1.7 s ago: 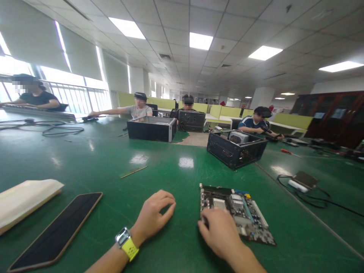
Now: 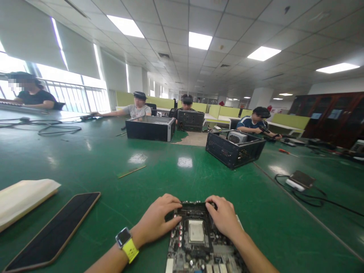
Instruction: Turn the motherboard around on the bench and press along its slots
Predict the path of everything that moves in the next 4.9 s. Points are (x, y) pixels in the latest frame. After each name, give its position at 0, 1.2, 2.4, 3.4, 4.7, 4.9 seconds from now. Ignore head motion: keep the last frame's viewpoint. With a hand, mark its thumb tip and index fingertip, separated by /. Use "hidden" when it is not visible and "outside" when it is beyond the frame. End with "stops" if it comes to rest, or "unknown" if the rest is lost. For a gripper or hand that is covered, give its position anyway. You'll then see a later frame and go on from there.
black computer motherboard: (205, 236) (250, 193) (206, 239) stops
left hand: (179, 218)/(185, 210) (172, 203)/(176, 201) (180, 217)/(184, 212) stops
right hand: (209, 204)/(205, 203) (230, 200)/(229, 201) (209, 205)/(206, 207) (209, 205)/(206, 206) (210, 206)/(206, 206) (209, 204)/(206, 203)

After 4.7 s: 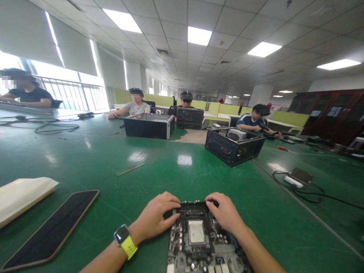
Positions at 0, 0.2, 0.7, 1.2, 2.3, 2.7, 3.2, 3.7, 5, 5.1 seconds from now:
black computer motherboard: (205, 236) (205, 235) (208, 235) (213, 230) (205, 237) stops
left hand: (178, 214)/(184, 210) (178, 215)/(183, 210) (178, 216)/(184, 211) (177, 212)/(182, 207) (179, 222)/(183, 213) stops
right hand: (209, 202)/(205, 203) (208, 201)/(205, 199) outside/(169, 263) outside/(172, 263) (198, 212)/(193, 209) (207, 203)/(203, 202) stops

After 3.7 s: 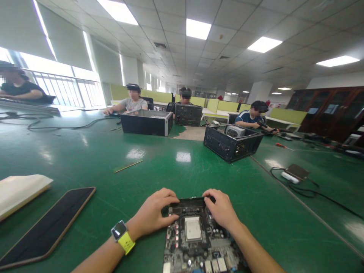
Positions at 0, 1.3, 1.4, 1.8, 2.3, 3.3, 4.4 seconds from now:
black computer motherboard: (202, 232) (203, 232) (202, 232) (202, 232) (202, 232) (206, 232) (220, 213)
left hand: (177, 216)/(181, 205) (176, 216)/(179, 209) (176, 216)/(179, 210) (176, 216)/(179, 210) (177, 215)/(180, 208) (168, 194)/(171, 193) (175, 206)/(179, 202)
right hand: (207, 198)/(202, 199) (205, 199)/(200, 198) (206, 199)/(200, 198) (206, 199)/(200, 198) (206, 199)/(201, 197) (164, 261)/(171, 243) (191, 249)/(187, 246)

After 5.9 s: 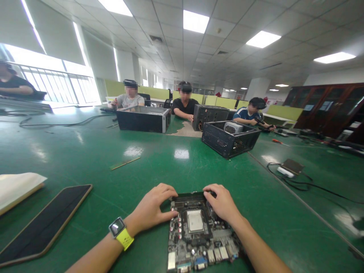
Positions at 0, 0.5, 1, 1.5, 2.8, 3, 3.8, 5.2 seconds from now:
black computer motherboard: (204, 226) (207, 225) (211, 217) (244, 180) (202, 228) (202, 228) (207, 222) (196, 229)
left hand: (176, 213)/(178, 200) (175, 203)/(176, 192) (170, 195)/(171, 191) (170, 196)/(171, 193) (174, 208)/(178, 202) (173, 203)/(177, 194) (169, 194)/(171, 191) (176, 210)/(176, 201)
right hand: (206, 193)/(203, 192) (184, 216)/(185, 215) (172, 246)/(179, 246) (226, 181)/(227, 187) (206, 194)/(202, 193) (202, 194)/(202, 194) (168, 244)/(180, 243) (201, 197)/(198, 190)

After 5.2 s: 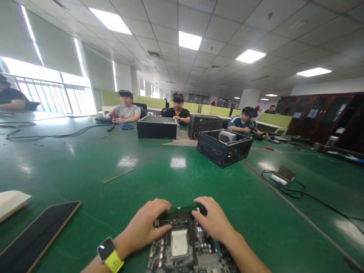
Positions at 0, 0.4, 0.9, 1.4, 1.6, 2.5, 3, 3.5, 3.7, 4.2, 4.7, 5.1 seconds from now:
black computer motherboard: (190, 246) (189, 246) (188, 246) (197, 240) (219, 207) (193, 242) (193, 243) (195, 242) (197, 240) (233, 189) (229, 201) (191, 244)
left hand: (169, 225)/(170, 216) (168, 225)/(169, 218) (162, 207)/(163, 204) (160, 203)/(160, 202) (160, 205)/(160, 203) (169, 231)/(172, 223) (170, 229)/(171, 213) (164, 210)/(165, 203) (162, 206)/(162, 201) (161, 206)/(161, 204) (164, 211)/(167, 208) (168, 224)/(168, 221)
right hand: (196, 210)/(193, 202) (198, 209)/(194, 211) (187, 215)/(190, 219) outside (192, 220)/(190, 221) (196, 207)/(193, 199) (197, 208)/(193, 206) (161, 256)/(165, 244) outside (216, 194)/(217, 199) (204, 210)/(206, 216) (194, 207)/(189, 199)

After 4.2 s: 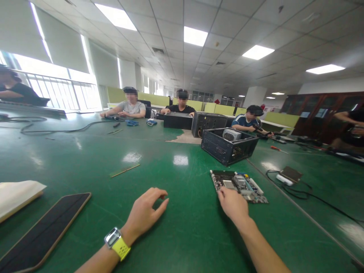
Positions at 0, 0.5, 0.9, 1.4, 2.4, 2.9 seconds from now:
black computer motherboard: (237, 187) (233, 199) (196, 237) stops
left hand: (167, 200)/(167, 198) (170, 205)/(172, 203) (173, 218)/(174, 215) (172, 213)/(176, 206) stops
right hand: (220, 192)/(221, 196) (208, 206)/(210, 212) (199, 202)/(194, 195) (203, 204)/(199, 205) (203, 203)/(197, 203) (202, 202)/(196, 202)

